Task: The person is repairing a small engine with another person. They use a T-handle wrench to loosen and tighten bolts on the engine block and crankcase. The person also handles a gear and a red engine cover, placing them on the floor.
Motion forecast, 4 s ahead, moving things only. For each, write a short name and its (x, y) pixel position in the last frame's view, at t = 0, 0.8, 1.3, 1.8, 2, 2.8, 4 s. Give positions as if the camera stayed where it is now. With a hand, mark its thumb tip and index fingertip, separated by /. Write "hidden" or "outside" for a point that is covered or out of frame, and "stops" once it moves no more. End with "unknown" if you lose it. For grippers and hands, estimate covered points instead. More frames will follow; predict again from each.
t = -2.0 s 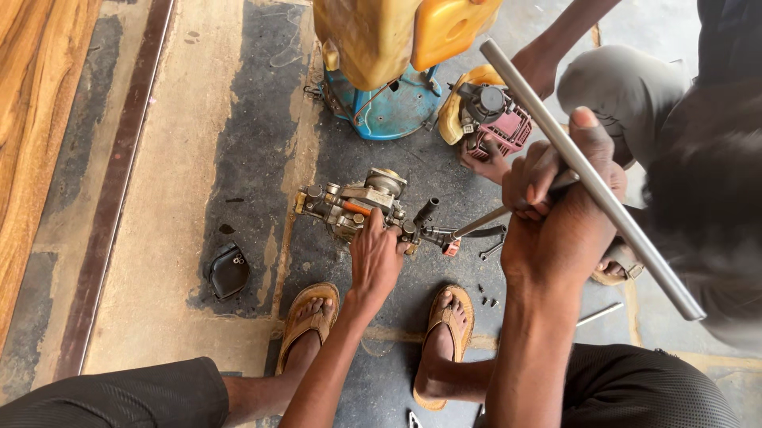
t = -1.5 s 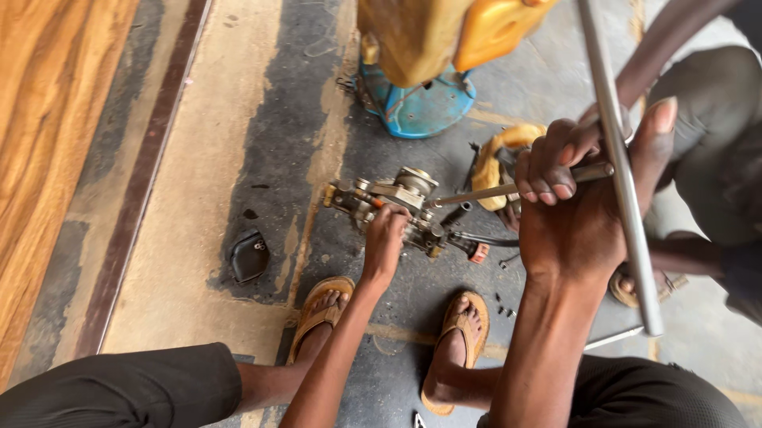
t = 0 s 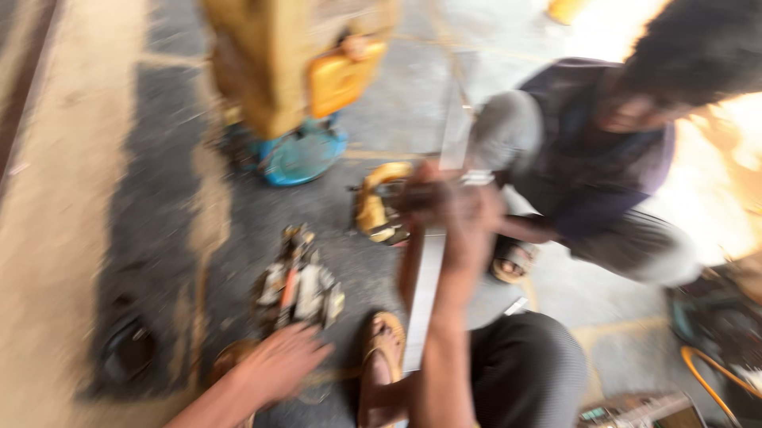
steel T-handle socket wrench: (438, 214) (419, 216) (390, 221) (383, 235) (387, 234) (382, 248) (384, 243)
metal engine pump block with gear: (298, 289) (297, 304) (305, 306) stops
orange pipe assembly with valve and black hose: (288, 297) (256, 329) (254, 320) (252, 318) stops
left hand: (297, 374)/(327, 343) (330, 311)/(283, 279) (322, 317)/(291, 270) (318, 320)/(294, 275) (319, 319)/(293, 273) (321, 308)/(293, 271) (316, 314)/(300, 279)
right hand: (435, 181)/(435, 172) (400, 191)/(406, 195) (366, 200)/(377, 203) (359, 211)/(367, 210) (367, 211)/(371, 208) (360, 237)/(355, 229) (360, 210)/(380, 226)

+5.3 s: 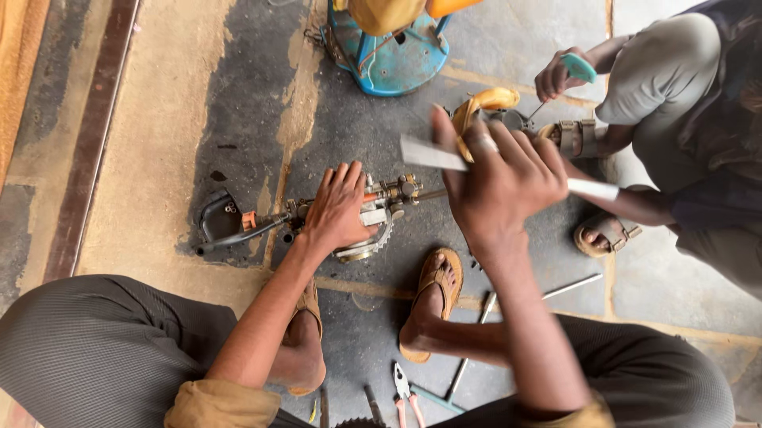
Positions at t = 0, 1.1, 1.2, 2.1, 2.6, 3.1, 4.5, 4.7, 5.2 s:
steel T-handle socket wrench: (476, 172) (495, 143) (498, 143) (475, 191) (480, 171) (476, 159) (475, 140) (468, 140) (461, 146)
right hand: (431, 124)/(466, 113) (510, 171)/(493, 116) (515, 183)/(496, 117) (526, 146)/(477, 164) (478, 165)/(497, 132) (467, 172)/(483, 119) (533, 128)/(489, 146) (528, 126)/(490, 146) (536, 129)/(494, 139)

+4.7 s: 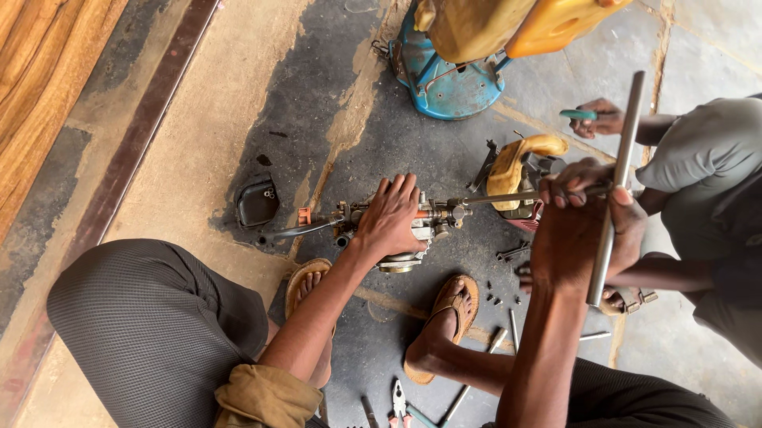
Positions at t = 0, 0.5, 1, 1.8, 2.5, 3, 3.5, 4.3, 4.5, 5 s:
steel T-handle socket wrench: (560, 193) (548, 196) (550, 194) (532, 167) (562, 203) (572, 182) (548, 196) (553, 204) (558, 190) (543, 185)
metal engine pump block with gear: (400, 227) (398, 229) (399, 227) (399, 238) (407, 242) (414, 237) (411, 239) (407, 231) stops
left hand: (419, 249)/(411, 187) (420, 249)/(412, 186) (421, 249)/(413, 185) (417, 243)/(410, 197) (422, 252)/(418, 199) (423, 253)/(418, 199) (421, 254)/(414, 204) (423, 255)/(417, 191) stops
right hand: (629, 194)/(581, 203) (635, 198)/(586, 197) (605, 194)/(589, 189) (610, 114)/(618, 112) (577, 146)/(578, 163) (598, 174)/(574, 167) (573, 167)/(534, 200) (609, 169)/(572, 157) (603, 183)/(580, 171) (619, 197)/(578, 141)

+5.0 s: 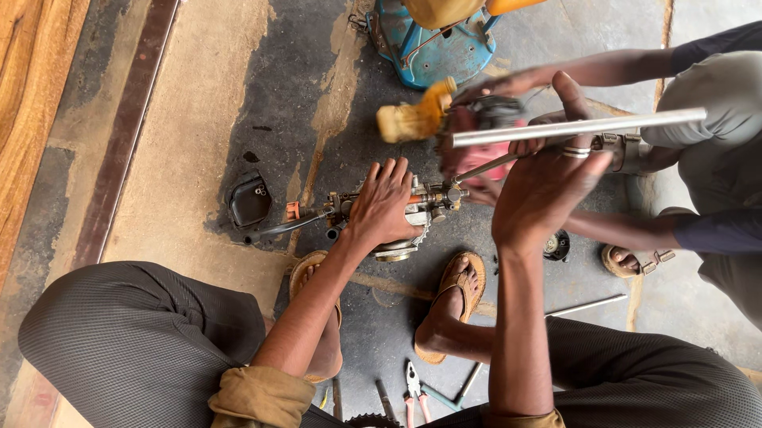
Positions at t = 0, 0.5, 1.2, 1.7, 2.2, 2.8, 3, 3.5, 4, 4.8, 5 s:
steel T-handle socket wrench: (524, 149) (524, 156) (534, 157) (550, 179) (567, 201) (617, 226) (635, 230) (644, 247) (654, 243) (592, 229) (585, 227)
left hand: (417, 237)/(404, 171) (418, 236)/(405, 167) (424, 236)/(409, 167) (437, 188)/(435, 172) (444, 197)/(457, 187) (466, 171)/(461, 174) (468, 191)/(456, 200) (442, 206)/(435, 211) (479, 203)/(476, 219) (271, 227)/(273, 224) (247, 212)/(250, 208)
right hand: (606, 153)/(559, 94) (584, 141)/(541, 155) (568, 141)/(566, 106) (650, 153)/(549, 203) (716, 176)/(622, 240) outside/(671, 270) outside/(684, 276) outside outside/(715, 284) (674, 230)/(649, 264) (667, 233)/(642, 267)

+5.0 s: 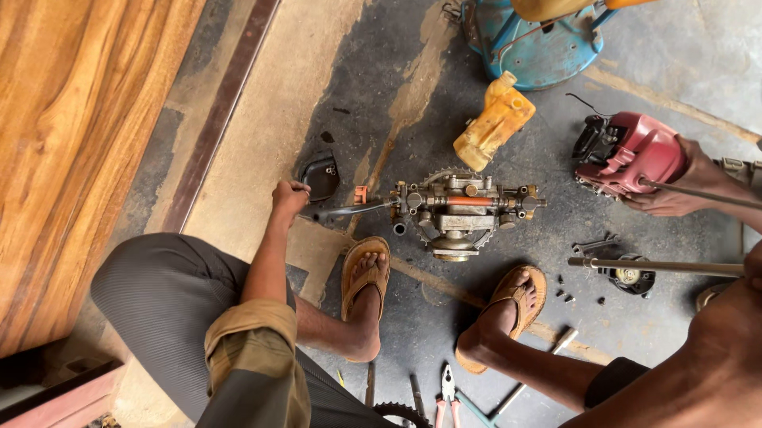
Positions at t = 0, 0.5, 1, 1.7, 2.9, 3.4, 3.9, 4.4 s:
steel T-handle socket wrench: (679, 266) (698, 272) outside outside outside (758, 365) outside (733, 369)
orange pipe assembly with valve and black hose: (417, 200) (417, 200) (417, 200) (422, 204) (420, 206) (439, 185) (374, 134) (382, 113)
left hand: (306, 195)/(309, 192) (298, 174)/(300, 170) (447, 166)/(440, 139) (469, 244)/(481, 180) (432, 216)/(432, 206) (444, 196)/(447, 196) (393, 145)/(388, 138) (411, 124)/(419, 104)
right hand: outside/(749, 325) outside outside outside outside outside outside outside

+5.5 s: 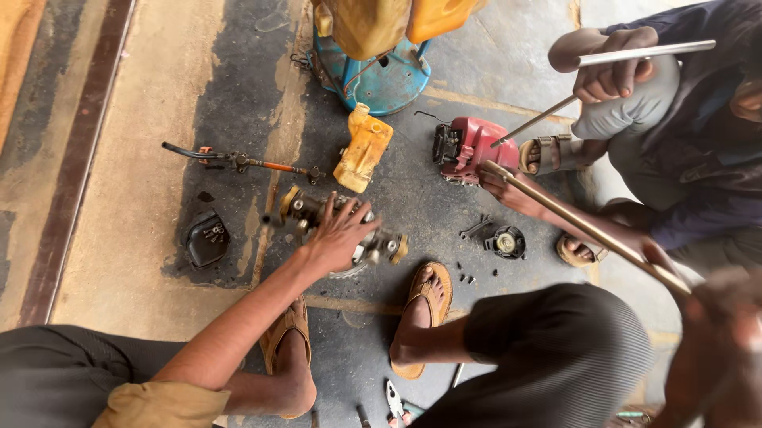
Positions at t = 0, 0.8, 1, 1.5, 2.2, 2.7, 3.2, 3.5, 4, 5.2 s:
steel T-handle socket wrench: (607, 240) (510, 352) (502, 356) (509, 349) (494, 391) (466, 369) (466, 352) (470, 355) (469, 355) (478, 306)
left hand: (332, 241)/(381, 216) (361, 227)/(342, 197) (364, 228)/(343, 201) (365, 228)/(344, 203) (363, 226)/(336, 188) (363, 227)/(338, 192) (365, 229)/(339, 191) (364, 232)/(345, 197) (363, 230)/(344, 206) (367, 223)/(345, 202)
right hand: (721, 269)/(697, 259) (569, 372)/(558, 356) (559, 369)/(545, 354) (481, 324)/(474, 317) (465, 315)/(463, 305) (489, 394)/(477, 400) (488, 374)/(478, 383) (484, 376)/(484, 382) (487, 382)/(483, 375) (529, 322)/(530, 337)

